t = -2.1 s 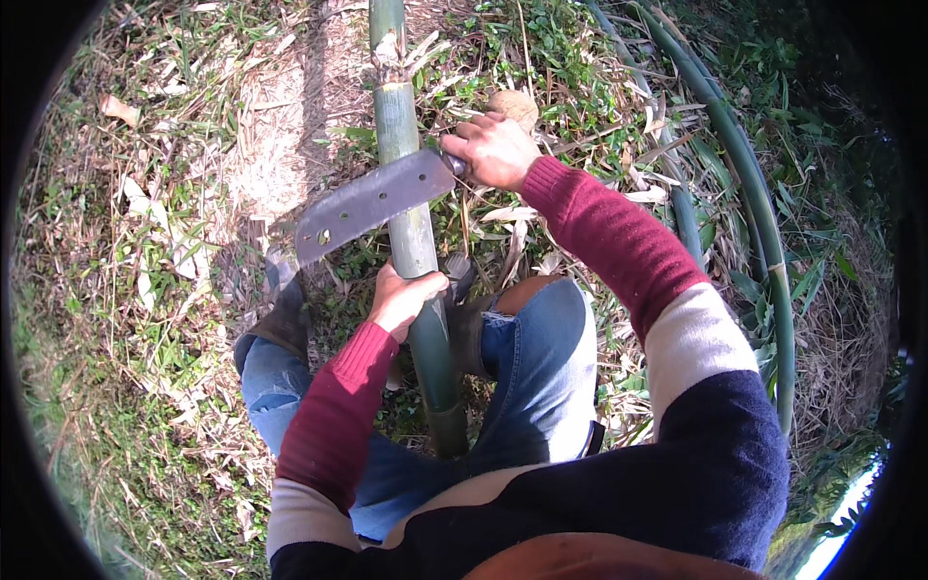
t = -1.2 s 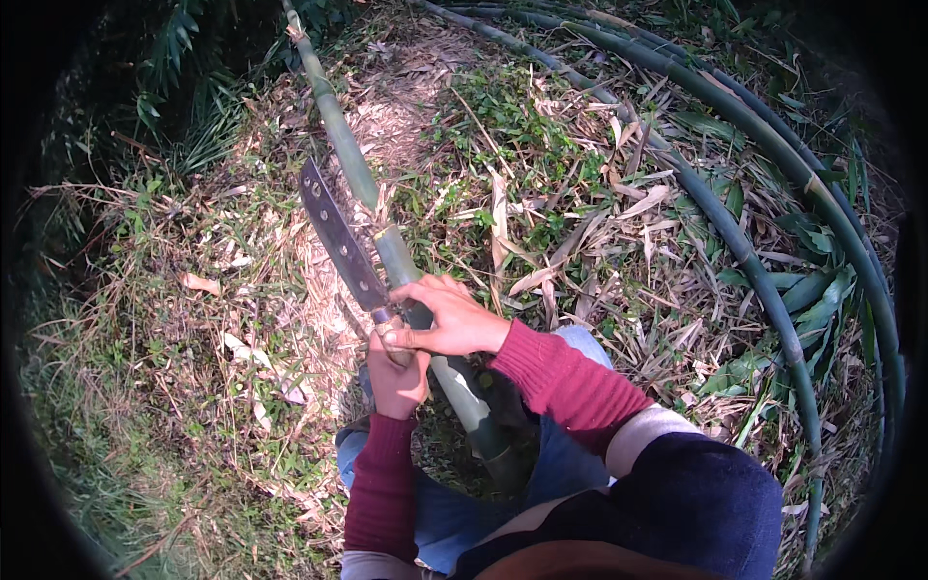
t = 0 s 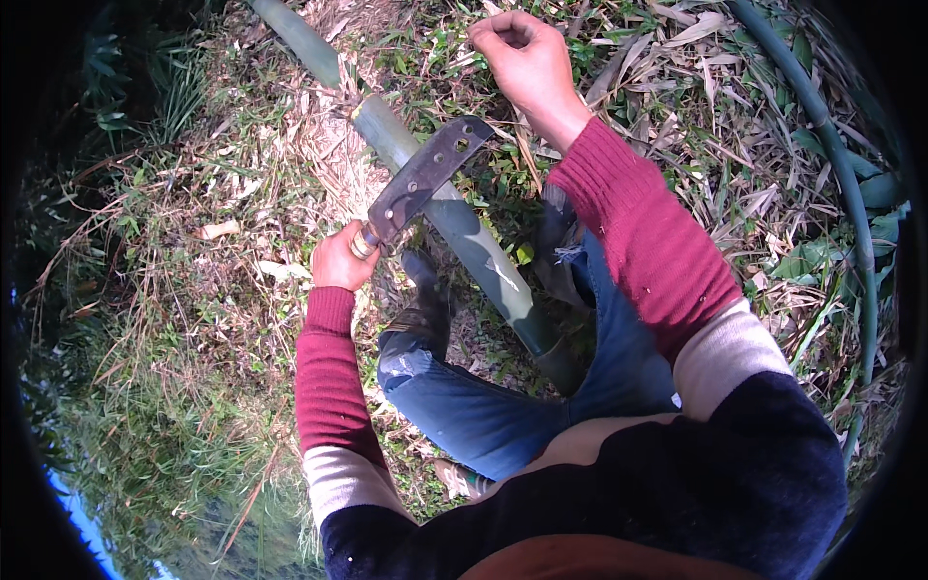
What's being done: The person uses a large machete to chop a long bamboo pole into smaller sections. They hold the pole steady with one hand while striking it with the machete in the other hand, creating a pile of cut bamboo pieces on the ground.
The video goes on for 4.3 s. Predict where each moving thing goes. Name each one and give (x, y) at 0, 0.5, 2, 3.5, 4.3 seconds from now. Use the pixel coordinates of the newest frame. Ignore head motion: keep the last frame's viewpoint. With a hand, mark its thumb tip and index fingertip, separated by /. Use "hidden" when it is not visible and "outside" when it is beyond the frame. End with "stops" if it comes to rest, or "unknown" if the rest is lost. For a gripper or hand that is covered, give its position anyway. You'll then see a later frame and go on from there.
machete with wooden handle: (410, 193) (347, 148) (354, 137) (338, 148) (417, 153)
left hand: (375, 248)/(363, 229) (316, 212)/(308, 191) (326, 202)/(322, 182) (317, 213)/(315, 195) (475, 249)/(460, 248)
right hand: (476, 34)/(475, 32) (478, 31)/(476, 31) (458, 43)/(460, 42) (421, 89)/(419, 82) (443, 141)/(443, 117)

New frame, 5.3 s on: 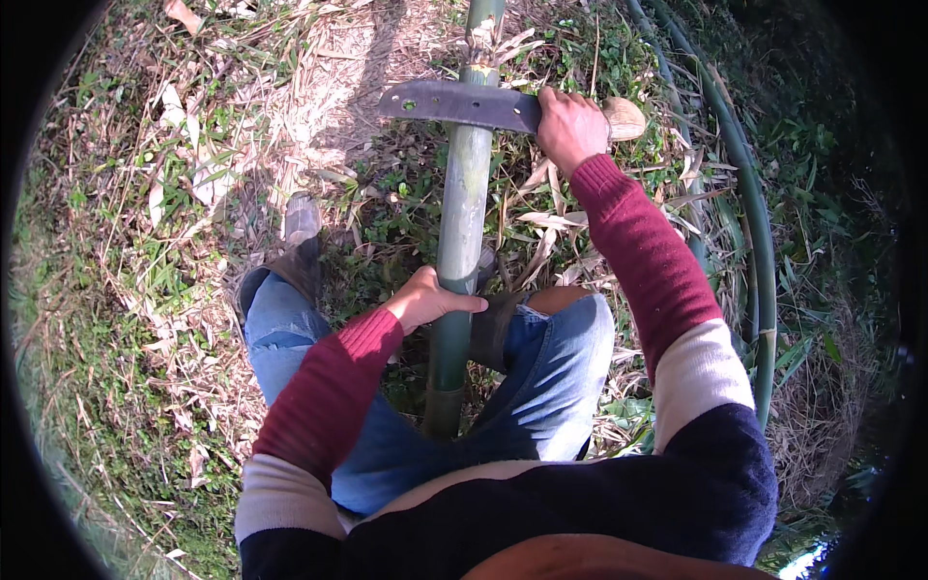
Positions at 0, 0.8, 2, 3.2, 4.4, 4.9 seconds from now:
machete with wooden handle: (493, 109) (453, 137) (458, 133) (497, 97) (456, 188) (500, 95)
long green bamboo pole: (465, 188) (462, 193) (469, 173) (467, 174) (477, 146) (479, 172)
right hand: (544, 108)/(547, 103) (510, 139)/(513, 134) (518, 127)/(521, 123) (542, 123)/(547, 121) (530, 156)/(530, 146) (556, 126)/(555, 120)

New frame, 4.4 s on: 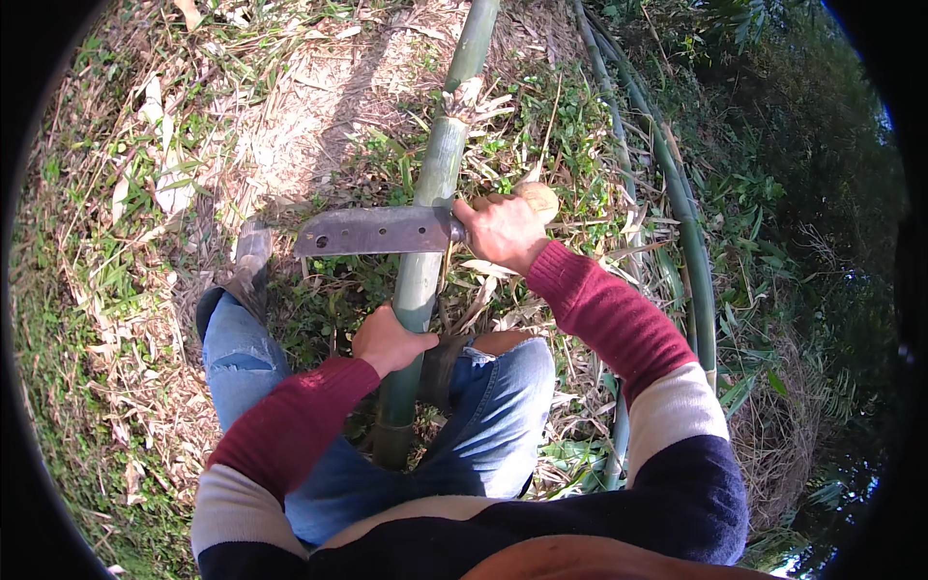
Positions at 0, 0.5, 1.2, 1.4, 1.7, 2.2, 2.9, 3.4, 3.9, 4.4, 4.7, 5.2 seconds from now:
machete with wooden handle: (409, 229) (461, 144) (432, 161) (460, 129) (447, 155) (401, 190) (390, 236) (450, 140) (381, 247) (430, 145) (437, 140) (459, 204)
long green bamboo pole: (434, 191) (432, 216) (424, 215) (425, 212) (423, 215) (412, 235) (408, 186) (407, 207) (405, 186) (402, 218) (406, 220) (417, 218)
left hand: (426, 336)/(405, 323) (427, 336)/(404, 322) (423, 336)/(405, 323) (424, 342)/(405, 329) (425, 337)/(408, 326) (419, 338)/(407, 328) (400, 341)/(397, 335) (403, 348)/(401, 335) (400, 351)/(398, 332) (406, 349)/(404, 340) (407, 347)/(404, 342) (415, 348)/(405, 325)
right hand: (481, 205)/(483, 196) (509, 179)/(509, 173) (490, 192)/(488, 186) (499, 178)/(497, 172) (490, 188)/(489, 181) (471, 209)/(468, 198) (457, 207)/(453, 197) (471, 182)/(471, 173) (468, 176)/(466, 167) (477, 178)/(478, 169) (494, 172)/(491, 158) (510, 252)/(520, 239)

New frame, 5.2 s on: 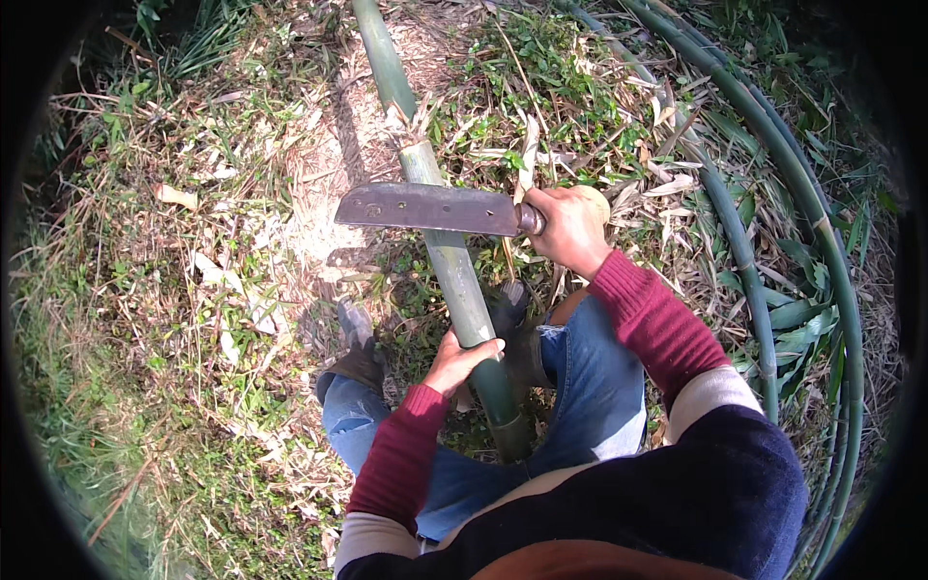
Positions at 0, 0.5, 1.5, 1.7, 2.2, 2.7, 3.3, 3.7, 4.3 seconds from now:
machete with wooden handle: (460, 212) (551, 186) (516, 191) (533, 188) (533, 181) (473, 256) (407, 220) (400, 180) (400, 188)
long green bamboo pole: (444, 239) (424, 215) (411, 174) (416, 203) (421, 232) (409, 205) (409, 265) (429, 230) (412, 225)
left hand: (497, 346)/(485, 329) (449, 337)/(433, 334) (476, 351)/(442, 349) (475, 350)/(442, 349) (474, 351)/(444, 350) (471, 349)/(440, 349) (465, 359)/(433, 358) (500, 366)/(457, 363) (479, 354)/(443, 349)
right hand: (530, 223)/(531, 206) (554, 229)/(566, 218) (535, 245)/(544, 229) (542, 240)/(552, 225) (543, 240)/(552, 227) (515, 279)/(527, 262) (440, 234)/(450, 198) (445, 197)/(459, 163) (438, 201)/(443, 164)

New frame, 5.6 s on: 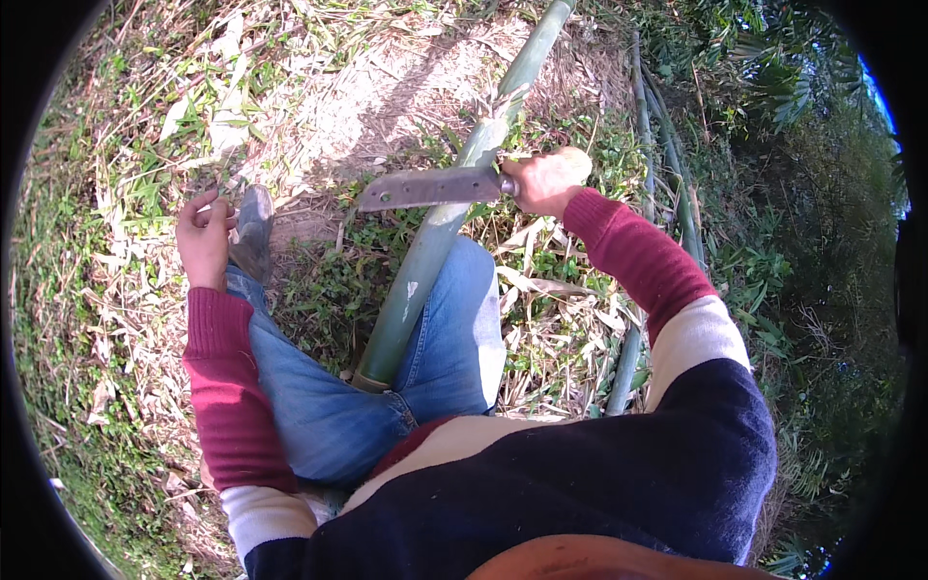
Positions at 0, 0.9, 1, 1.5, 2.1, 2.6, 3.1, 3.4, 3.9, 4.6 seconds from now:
machete with wooden handle: (464, 186) (439, 263) (517, 136) (485, 159) (459, 192) (406, 210) (345, 163) (415, 195) (508, 139) (509, 124)
left hand: (225, 195)/(220, 189) (218, 198)/(212, 193) (208, 201)/(202, 197) (191, 214)/(186, 209) (193, 220)/(187, 215) (232, 213)/(226, 206) (394, 309)/(367, 243) (379, 319)/(376, 267) (220, 278)/(208, 263) (237, 264)/(226, 254)
right hand: (522, 186)/(521, 181) (501, 216)/(494, 210) (548, 158)/(551, 155) (533, 178)/(533, 172) (516, 203)/(511, 196) (440, 257)/(443, 236) (333, 250)/(356, 231) (366, 259)/(374, 241) (484, 159)/(479, 165) (501, 153)/(504, 164)

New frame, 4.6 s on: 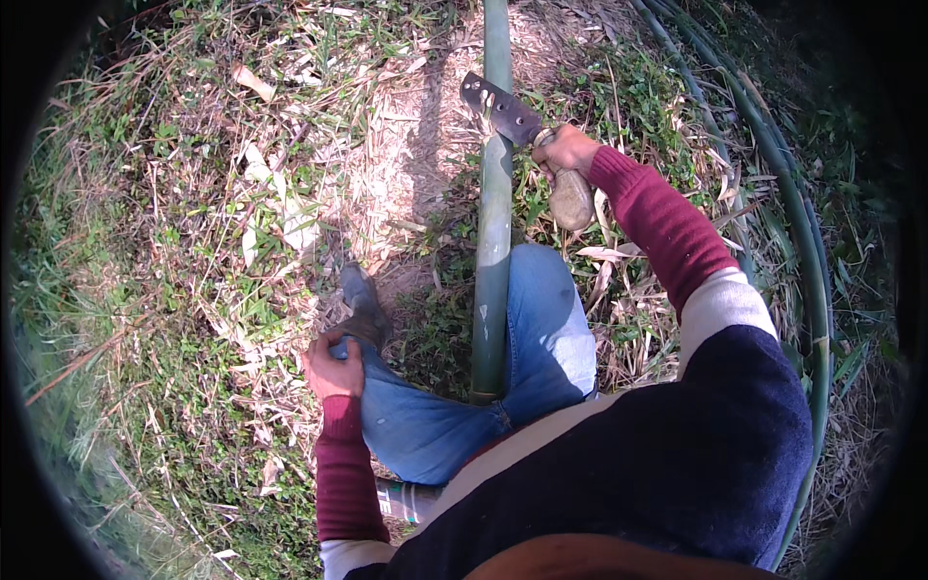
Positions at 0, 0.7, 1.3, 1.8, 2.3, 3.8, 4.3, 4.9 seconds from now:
machete with wooden handle: (519, 125) (517, 78) (529, 99) (511, 143) (498, 132) (489, 151) (515, 163) (568, 107)
long green bamboo pole: (496, 186) (496, 186) (496, 186) (496, 186) (496, 186) (496, 186) (496, 186) (514, 168)
left hand: (351, 343)/(340, 339) (344, 335)/(335, 331) (339, 336)/(330, 332) (340, 334)/(330, 328) (331, 330)/(325, 329) (325, 352)/(318, 348) (344, 335)/(337, 331) (541, 344)/(522, 332)
right hand: (527, 155)/(536, 162) (534, 103)/(541, 110) (538, 137)/(542, 132) (509, 189)/(510, 176) (489, 173)/(493, 164) (475, 205)/(474, 199) (510, 211)/(510, 206) (581, 170)/(584, 174)

